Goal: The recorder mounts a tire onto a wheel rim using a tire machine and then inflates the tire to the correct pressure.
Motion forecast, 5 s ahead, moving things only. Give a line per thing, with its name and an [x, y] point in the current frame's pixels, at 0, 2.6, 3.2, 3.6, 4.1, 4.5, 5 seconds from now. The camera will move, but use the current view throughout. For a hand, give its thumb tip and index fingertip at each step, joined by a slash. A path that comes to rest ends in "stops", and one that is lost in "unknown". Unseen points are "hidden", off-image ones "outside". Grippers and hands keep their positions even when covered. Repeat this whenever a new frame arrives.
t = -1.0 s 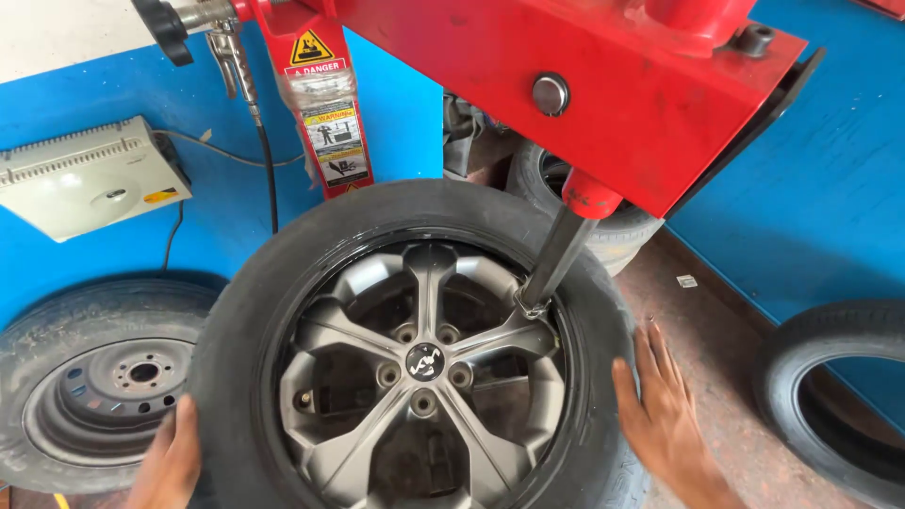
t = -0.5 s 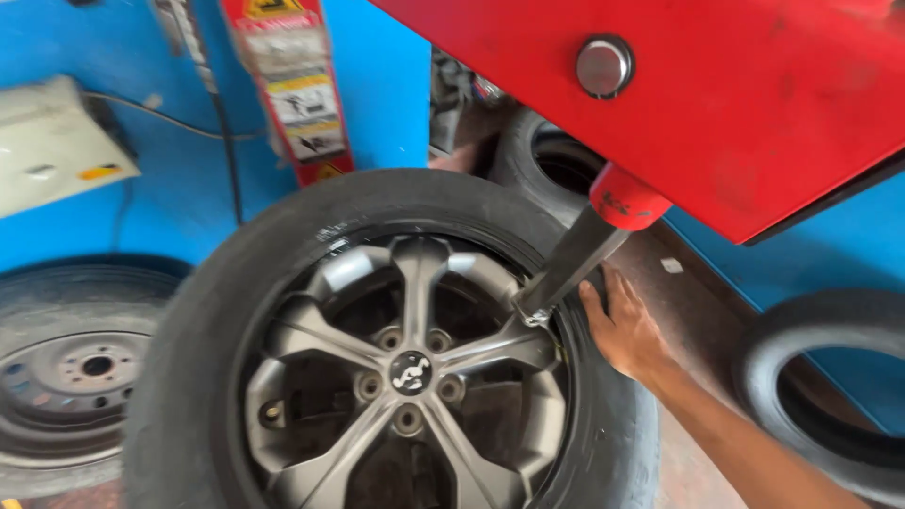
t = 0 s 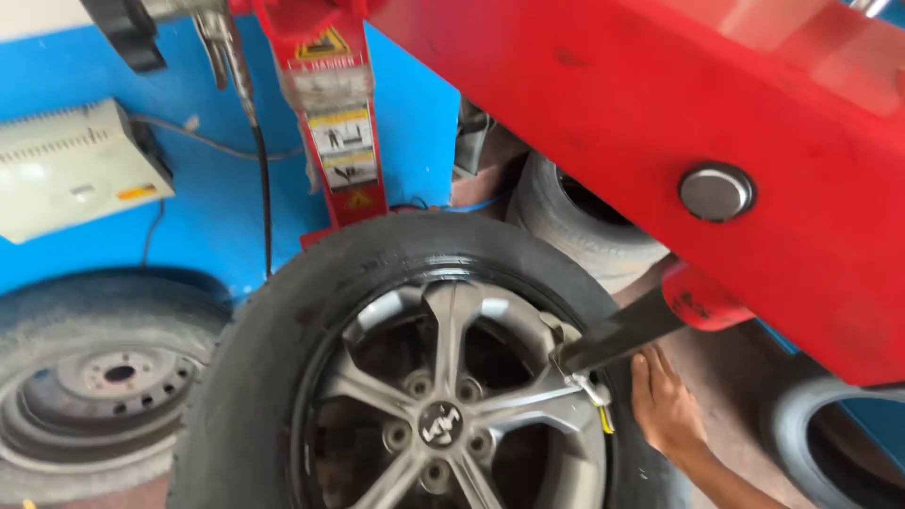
black tire: [424, 396] [429, 414] [428, 397] [432, 387] [411, 388] [427, 392] [419, 378]
silver alloy wheel rim: [441, 423] [441, 423] [441, 423] [441, 423] [434, 402] [449, 405] [449, 393]
left hand: [241, 463]/[214, 443] outside outside outside outside outside/[334, 481] [309, 465]/[287, 402]
right hand: [635, 356]/[635, 339] [635, 394]/[659, 353] [634, 417]/[663, 383] [634, 425]/[666, 394] [650, 409]/[660, 374] [653, 452]/[675, 414] [636, 395]/[653, 356]

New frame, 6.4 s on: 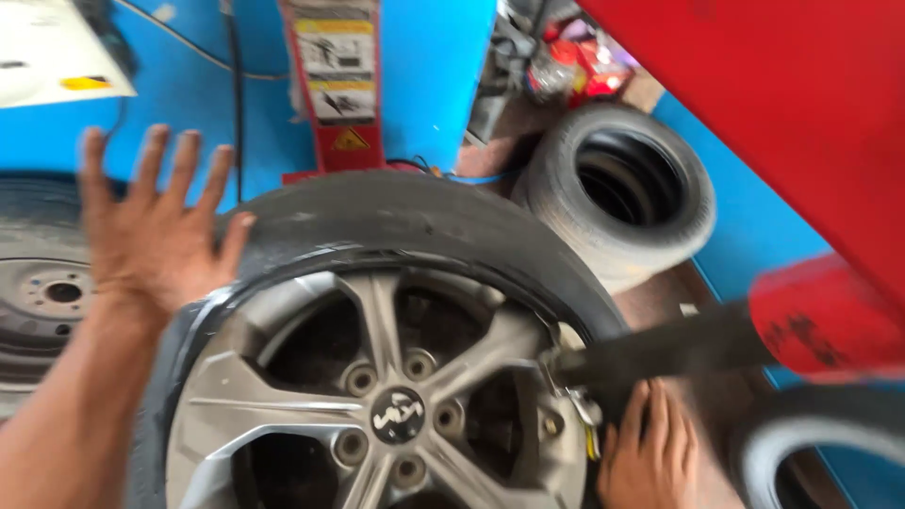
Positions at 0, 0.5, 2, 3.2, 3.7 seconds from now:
black tire: [382, 382] [377, 387] [375, 413] [372, 431] [386, 422]
silver alloy wheel rim: [397, 417] [401, 419] [376, 395] [366, 405] [375, 405]
left hand: [246, 218]/[223, 153] [252, 182]/[214, 161] outside/[626, 481] outside/[581, 480] outside/[556, 456]
right hand: [608, 430]/[642, 387] [620, 441]/[643, 401] [618, 378]/[638, 339] [603, 345]/[612, 315] [612, 350]/[619, 326]

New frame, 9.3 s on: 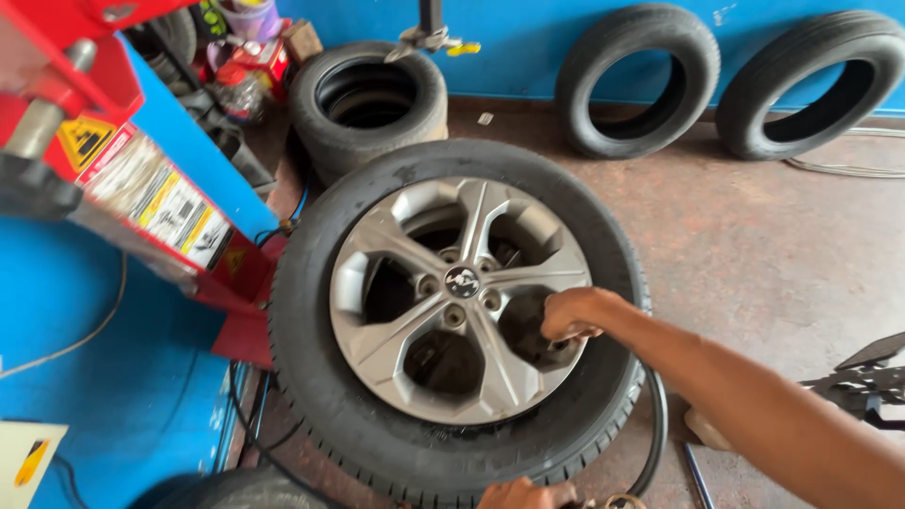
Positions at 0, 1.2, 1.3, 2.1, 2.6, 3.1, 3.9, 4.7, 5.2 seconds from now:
tire inflator with gauge and black hose: [594, 502] [586, 478] [588, 476] [617, 439] [622, 432] [604, 418] [620, 414] stops
left hand: [578, 508]/[574, 494] [571, 486]/[557, 476] [567, 481]/[555, 475] [602, 466]/[587, 460] [616, 453]/[590, 448] [594, 429]/[580, 431] [637, 433]/[604, 433] [621, 427]/[597, 426] [638, 427]/[606, 431]
right hand: [564, 331]/[574, 341] [557, 333]/[563, 332] [555, 331]/[561, 327] [551, 336]/[551, 326] [551, 339]/[550, 324] [538, 329]/[543, 315] [541, 331]/[540, 316] [549, 331]/[543, 318] [552, 326]/[546, 319]

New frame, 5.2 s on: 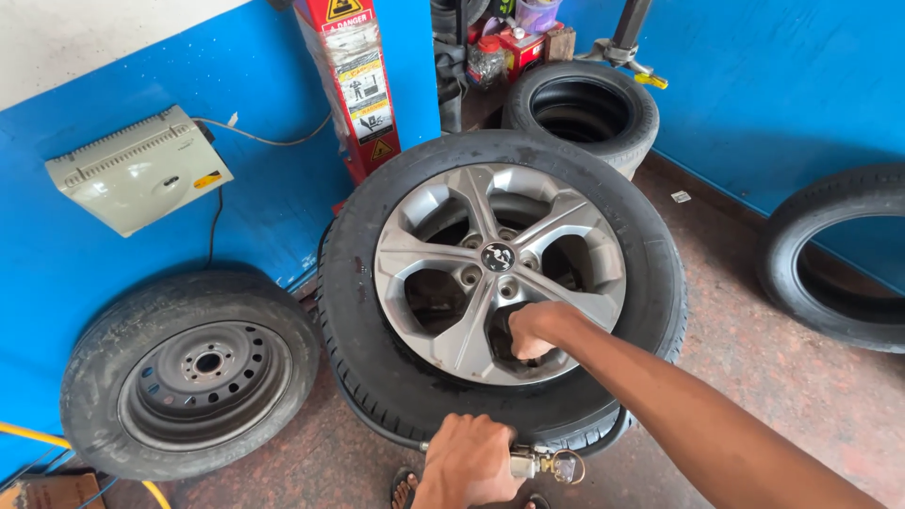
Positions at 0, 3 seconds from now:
tire inflator with gauge and black hose: [526, 464] [553, 494]

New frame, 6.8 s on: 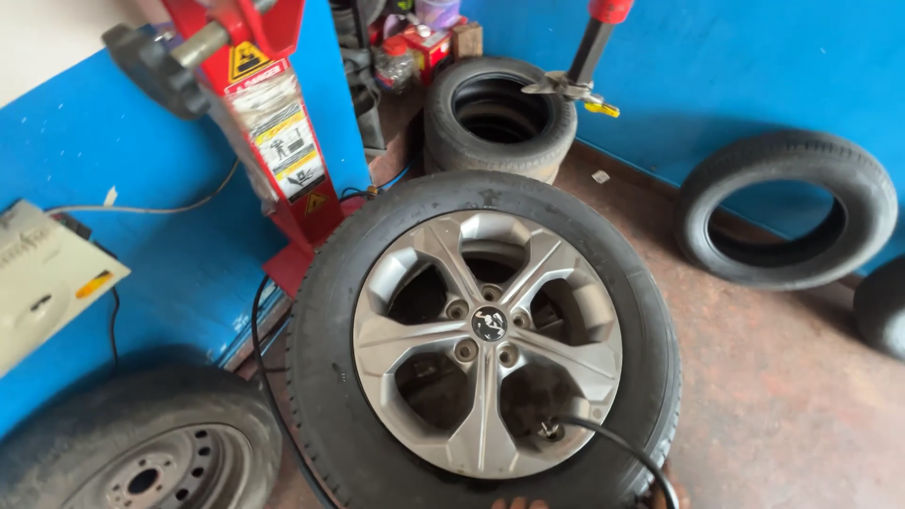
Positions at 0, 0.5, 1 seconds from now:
black tire: hidden [458, 371] [488, 346]
silver alloy wheel rim: hidden [461, 361] [476, 337]

